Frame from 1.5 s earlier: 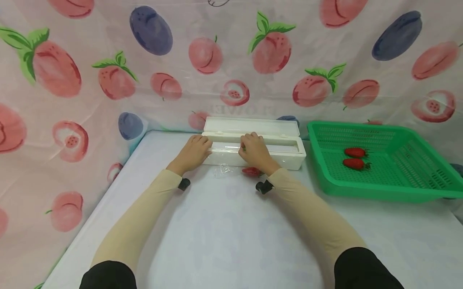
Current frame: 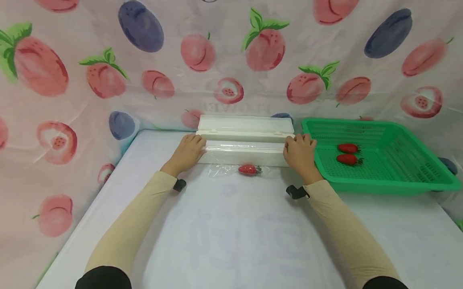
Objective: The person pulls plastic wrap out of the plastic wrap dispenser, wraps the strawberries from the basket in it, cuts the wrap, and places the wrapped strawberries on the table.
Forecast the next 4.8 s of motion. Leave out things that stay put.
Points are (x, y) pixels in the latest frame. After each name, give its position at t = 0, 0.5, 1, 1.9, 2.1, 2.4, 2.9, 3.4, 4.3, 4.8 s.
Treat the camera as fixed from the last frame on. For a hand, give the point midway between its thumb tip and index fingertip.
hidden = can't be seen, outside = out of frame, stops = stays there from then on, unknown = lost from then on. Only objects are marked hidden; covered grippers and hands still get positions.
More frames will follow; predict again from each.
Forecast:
red strawberry: (249, 169) (249, 169) (249, 169) (248, 171) (247, 171) (246, 169) (248, 182) (250, 194) (252, 191) (251, 190)
clear plastic wrap sheet: (241, 166) (241, 166) (241, 166) (249, 163) (249, 162) (249, 162) (251, 170) (253, 180) (253, 188) (253, 188)
left hand: (207, 148) (206, 148) (207, 148) (241, 168) (241, 168) (244, 169) (242, 182) (242, 194) (247, 190) (247, 192)
right hand: (288, 147) (296, 145) (298, 145) (255, 172) (253, 171) (252, 169) (255, 179) (257, 194) (255, 189) (255, 190)

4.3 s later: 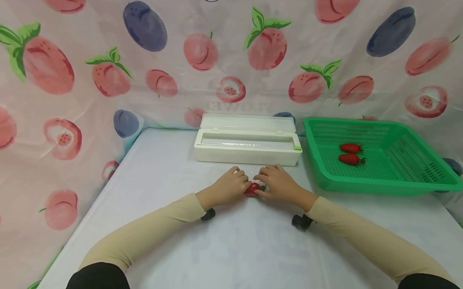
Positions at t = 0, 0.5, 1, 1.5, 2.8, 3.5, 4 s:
red strawberry: (252, 189) (252, 188) (252, 188) (253, 184) (252, 181) stops
left hand: (248, 189) (248, 190) (248, 190) (249, 185) (247, 180) (243, 178) (242, 179)
right hand: (256, 187) (256, 188) (257, 187) (256, 184) (256, 180) (260, 178) (263, 178)

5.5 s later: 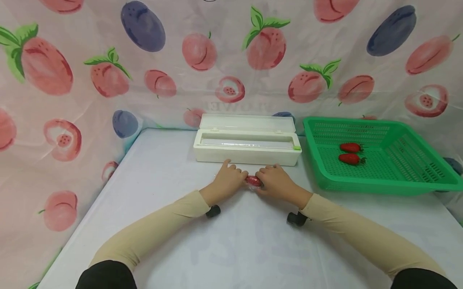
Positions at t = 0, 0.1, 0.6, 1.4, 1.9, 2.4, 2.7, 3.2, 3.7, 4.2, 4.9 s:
red strawberry: (253, 181) (254, 179) (253, 176) (253, 179) (251, 175) (226, 165) (199, 162) (164, 166) (153, 170) stops
clear plastic wrap sheet: (252, 182) (253, 181) (252, 180) (253, 179) (251, 175) (226, 165) (199, 162) (164, 166) (153, 170) stops
left hand: (246, 179) (244, 179) (246, 181) (250, 180) (245, 173) (218, 168) (195, 162) (158, 167) (148, 174) (148, 176) (175, 149)
right hand: (258, 183) (260, 182) (260, 177) (255, 177) (256, 178) (238, 169) (210, 164) (177, 162) (162, 162) (161, 166) (179, 151)

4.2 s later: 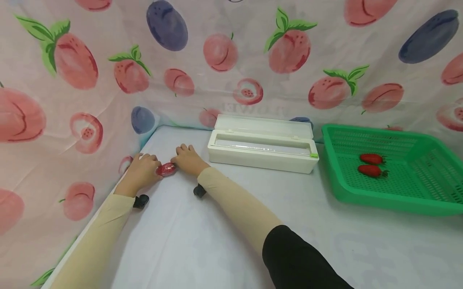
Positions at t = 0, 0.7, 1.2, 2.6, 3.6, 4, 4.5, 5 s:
clear plastic wrap sheet: hidden hidden hidden (261, 148) (261, 148) (260, 147) (244, 144) (253, 145)
left hand: (162, 173) (190, 149) (239, 145) (234, 150) (235, 147) (237, 142) (238, 138) (237, 136)
right hand: (175, 164) (195, 151) (260, 148) (289, 160) (288, 158) (281, 147) (252, 141) (270, 141)

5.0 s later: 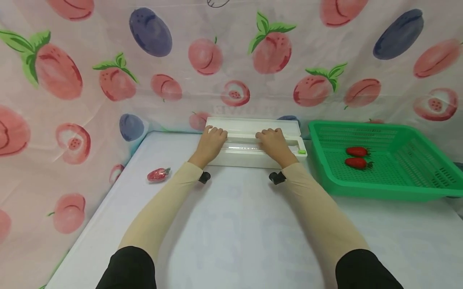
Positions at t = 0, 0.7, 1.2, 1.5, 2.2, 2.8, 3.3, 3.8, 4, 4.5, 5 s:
clear plastic wrap sheet: (243, 145) (252, 145) (253, 145) (248, 144) (246, 143) (249, 142) (249, 140) (249, 137) (249, 135) (249, 132) (250, 130)
left hand: (227, 137) (231, 140) (230, 142) (220, 140) (214, 139) (212, 139) (208, 131) (205, 123) (205, 121) (202, 116) (200, 111)
right hand: (259, 140) (278, 139) (279, 138) (279, 139) (280, 144) (289, 141) (292, 132) (295, 123) (297, 121) (300, 115) (303, 109)

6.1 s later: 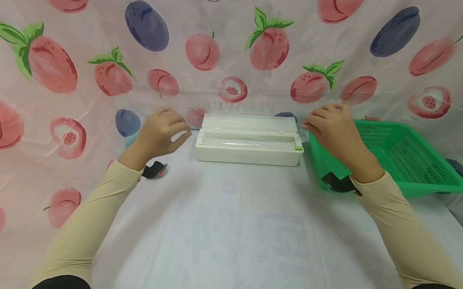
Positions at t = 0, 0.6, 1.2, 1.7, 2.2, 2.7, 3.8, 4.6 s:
clear plastic wrap sheet: (247, 136) (245, 169) (244, 177) stops
left hand: (190, 130) (194, 187) (199, 201) (200, 202) (206, 198) (211, 191) (203, 143) (204, 144)
right hand: (304, 127) (294, 190) (286, 205) (287, 201) (282, 202) (281, 202) (345, 137) unknown

